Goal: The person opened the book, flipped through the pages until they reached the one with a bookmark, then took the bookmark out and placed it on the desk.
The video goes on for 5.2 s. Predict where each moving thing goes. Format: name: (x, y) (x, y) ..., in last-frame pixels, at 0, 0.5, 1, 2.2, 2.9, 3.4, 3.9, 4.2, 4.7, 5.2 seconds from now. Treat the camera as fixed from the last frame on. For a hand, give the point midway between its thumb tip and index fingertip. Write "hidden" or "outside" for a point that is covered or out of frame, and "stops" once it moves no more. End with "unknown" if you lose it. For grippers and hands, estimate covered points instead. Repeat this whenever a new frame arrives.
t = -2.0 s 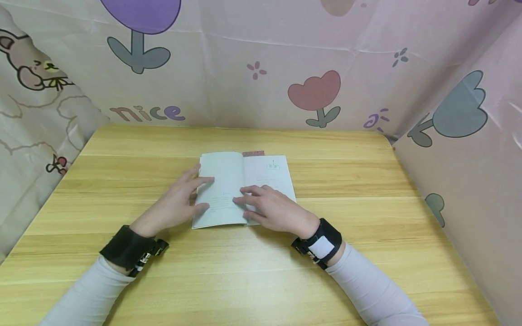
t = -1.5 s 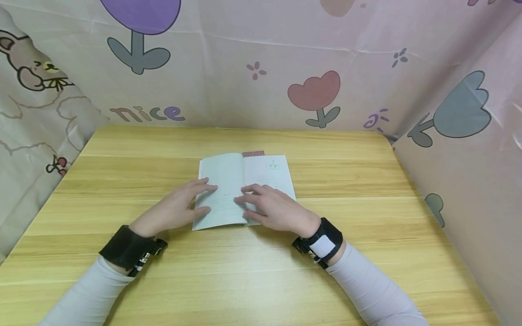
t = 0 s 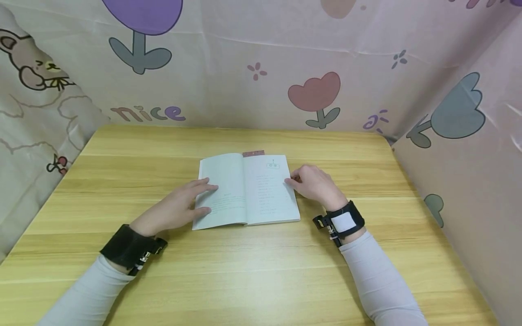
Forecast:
open paperback book: (245, 190) (246, 190) (246, 190) (245, 190) (244, 191) (244, 191) (242, 190) (240, 189) (238, 190) (232, 193)
right hand: (283, 184) (284, 177) (284, 178) (250, 184) (234, 207) (231, 210) (231, 210) (227, 213) (226, 216) (245, 189)

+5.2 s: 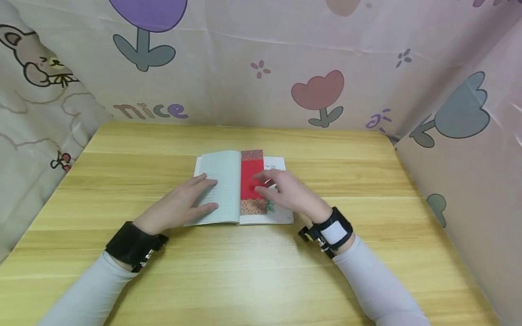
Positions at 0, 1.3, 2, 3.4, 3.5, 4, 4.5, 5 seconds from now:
red bookmark with patterned ends: (252, 181) (244, 183) (246, 182) (275, 166) (277, 165) (294, 162) (305, 163) (310, 172)
right hand: (248, 187) (252, 179) (251, 178) (282, 161) (284, 160) (299, 157) (311, 159) (315, 168)

